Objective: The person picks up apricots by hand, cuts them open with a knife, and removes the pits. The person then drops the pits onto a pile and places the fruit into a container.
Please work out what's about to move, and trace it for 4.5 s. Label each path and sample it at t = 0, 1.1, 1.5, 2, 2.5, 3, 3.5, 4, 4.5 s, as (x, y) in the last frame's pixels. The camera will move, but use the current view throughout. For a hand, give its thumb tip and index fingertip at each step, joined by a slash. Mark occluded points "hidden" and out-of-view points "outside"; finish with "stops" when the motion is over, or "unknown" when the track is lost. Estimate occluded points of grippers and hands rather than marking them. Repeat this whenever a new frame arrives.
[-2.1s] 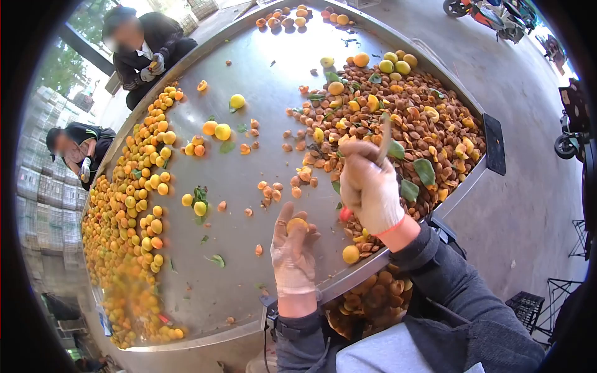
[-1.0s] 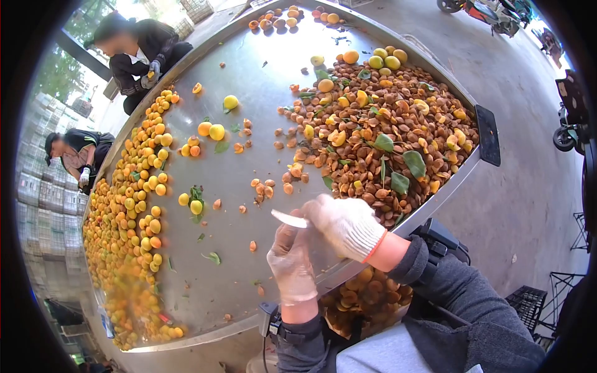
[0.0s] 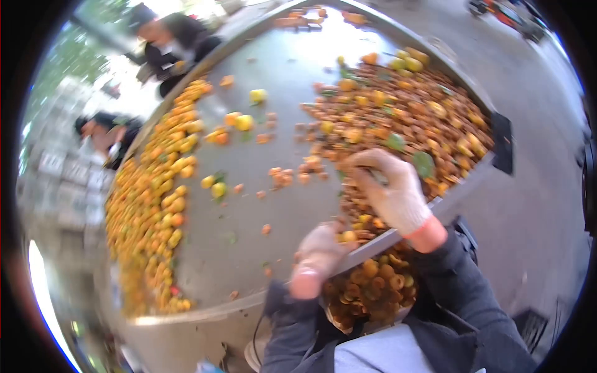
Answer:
red-handled knife: (373, 174) (285, 129) (228, 112) (236, 144) (253, 199) (351, 174) (323, 231) (308, 172) (294, 119)
yellow-green apricot: (244, 122) (244, 122) (246, 122) (258, 159) (277, 209) (286, 214) (283, 218) (318, 216) (322, 37)
round orange apricot: (232, 119) (232, 119) (232, 119) (219, 146) (226, 175) stops
left hand: (354, 239)/(341, 226) (266, 221)/(264, 207) (249, 230)/(253, 220) (241, 228)/(252, 216) (261, 238)/(255, 222) (255, 249)/(252, 219) (252, 234)/(265, 208) (293, 228)/(292, 211) (237, 228)/(246, 215)
right hand: (358, 172)/(354, 164) (277, 147)/(282, 143) (232, 120)/(233, 115) (233, 161)/(233, 154) (240, 211)/(248, 205) (337, 148)/(326, 145) (308, 235)/(302, 229) (305, 237)/(303, 208) (271, 120)/(274, 118)

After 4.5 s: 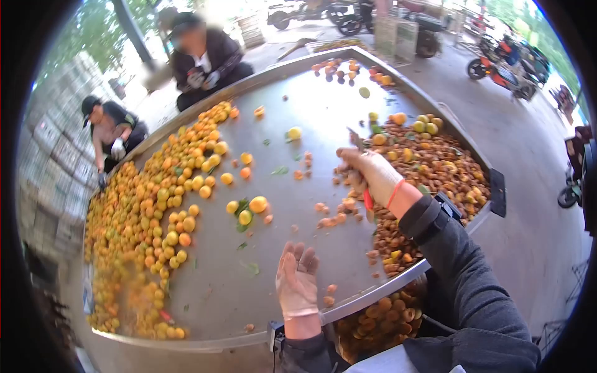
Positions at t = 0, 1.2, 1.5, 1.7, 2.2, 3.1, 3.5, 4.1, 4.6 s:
red-handled knife: (362, 160) (383, 225) (378, 269) (377, 271) (374, 264) (376, 260) (366, 238) (361, 241) (349, 224)
yellow-green apricot: (365, 92) (338, 79) stops
round orange apricot: (258, 204) (313, 249) (331, 252) (339, 251) (354, 253) (355, 254) (303, 259) (321, 263) (326, 263)
left hand: (288, 255)/(290, 245) (306, 262)/(303, 239) (335, 263)/(336, 236) (351, 263)/(347, 232) (380, 267)/(359, 231) (358, 267)/(343, 247) (285, 268)/(299, 245) (303, 263)/(317, 251) (310, 259)/(313, 252)
right hand: (345, 157)/(340, 156) (372, 243)/(365, 234) (372, 281)/(367, 277) (370, 278)/(363, 268) (370, 269)/(362, 257) (364, 267)/(358, 253) (351, 257)/(346, 252) (332, 232)/(327, 221) (325, 221)/(319, 212)

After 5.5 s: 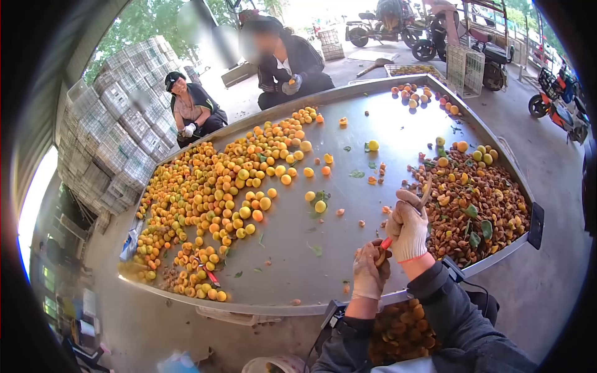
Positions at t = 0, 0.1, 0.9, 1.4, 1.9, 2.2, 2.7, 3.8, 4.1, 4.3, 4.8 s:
red-handled knife: (409, 216) (401, 228) (446, 222) (464, 226) (486, 219) (494, 219) (497, 222) (473, 232) (434, 222) (407, 226) (426, 225)
round orange apricot: (380, 257) (375, 257) (389, 252) (418, 244) (440, 311) hidden hidden hidden hidden hidden hidden
left hand: (370, 243)/(378, 242) (368, 247)/(377, 244) (388, 244)/(389, 236) (419, 250)/(411, 238) (445, 315)/(442, 302) (434, 330)/(438, 314) (429, 328)/(427, 316) (487, 324)/(491, 302) (352, 258)/(346, 244) (281, 228)/(274, 221) (248, 224)/(237, 226)
right hand: (398, 205)/(397, 195) (401, 204)/(403, 199) (434, 217)/(431, 215) (468, 209)/(464, 208) (492, 210)/(488, 208) (502, 211)/(497, 208) (507, 208)/(503, 205) (481, 210)/(475, 215) (441, 225)/(437, 221) (422, 223)/(418, 216) (384, 132)/(385, 134)

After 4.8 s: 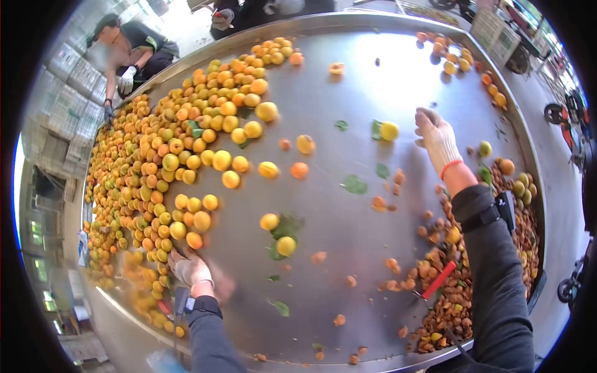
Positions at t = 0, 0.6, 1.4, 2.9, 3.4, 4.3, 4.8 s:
bunch of whole apricots: (187, 131) (169, 149) (184, 210) (241, 253) (203, 259) (219, 275) (234, 267)
left hand: (186, 247)/(173, 247) (182, 246)/(163, 235) (162, 229)/(151, 229) (204, 287)/(183, 269) (203, 286)/(184, 268) (198, 284)/(176, 273) (199, 284)/(177, 272)
right hand: (416, 117)/(412, 115) (156, 140)/(151, 129) (141, 197)/(149, 187) (170, 139)/(181, 130) (133, 205)/(135, 193) (135, 184)/(140, 174) (187, 227)/(198, 214)

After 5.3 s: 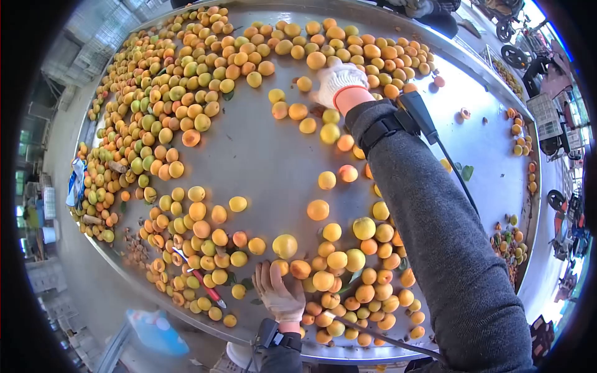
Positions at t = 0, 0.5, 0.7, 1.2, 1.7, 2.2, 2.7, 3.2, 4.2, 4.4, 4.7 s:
red-handled knife: (461, 299) (461, 299) (461, 299) (461, 299) (461, 299) (452, 309) (467, 353) (459, 369) (429, 365) (425, 357) (436, 360)
bunch of whole apricots: (354, 270) (370, 274) (370, 268) (385, 268) (389, 286) (419, 291) stops
large orange apricot: hidden hidden hidden hidden hidden hidden hidden (397, 347) (435, 368) (434, 361) (438, 359)
left hand: (296, 278)/(276, 265) (292, 276)/(275, 265) (290, 279)/(272, 265) (294, 278)/(274, 267) (284, 278)/(273, 262) (381, 297)/(375, 279) (379, 335)/(370, 321) (403, 350)/(395, 343) outside/(439, 356) (441, 361)/(443, 353) (444, 361)/(445, 350)
right hand: (310, 93)/(328, 77) (393, 233)/(399, 228) (408, 92)/(416, 91) (402, 243)/(406, 224) (494, 290)/(496, 284) (461, 304)/(461, 299) (461, 360)/(461, 354) (471, 365)/(470, 360) (427, 369)/(431, 364) (427, 358)/(430, 353) (433, 357)/(433, 351)

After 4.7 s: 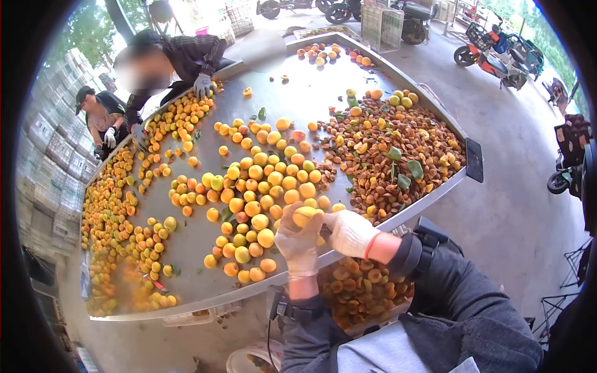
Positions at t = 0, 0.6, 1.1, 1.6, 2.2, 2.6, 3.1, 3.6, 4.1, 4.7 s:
red-handled knife: (337, 229) (355, 200) (357, 196) (348, 165) (327, 170) (331, 177) (307, 211) (326, 194) (380, 176) (353, 211)
large orange apricot: (306, 217) (323, 211) (284, 214) (304, 217) (297, 218) (292, 206) (296, 206) (291, 206) (350, 265) hidden
oval yellow apricot: hidden (319, 233) (319, 233) (319, 233) (319, 233) (319, 233) (319, 233) (319, 233) (323, 231) (313, 211)
left hand: (320, 214)/(300, 203) (335, 215)/(315, 196) (268, 211)/(282, 199) (284, 208)/(301, 200) (277, 210)/(294, 207) (271, 201)/(281, 193) (290, 202)/(283, 191) (278, 203)/(287, 193) (320, 224)/(324, 223) (321, 222)/(307, 195)
right hand: (327, 230)/(323, 225) (345, 211)/(342, 203) (344, 211)/(337, 208) (325, 158)/(322, 147) (318, 153)/(317, 145) (310, 170)/(304, 166) (301, 217)/(301, 204) (318, 192)/(315, 177) (362, 173)/(360, 173) (340, 221)/(336, 214)

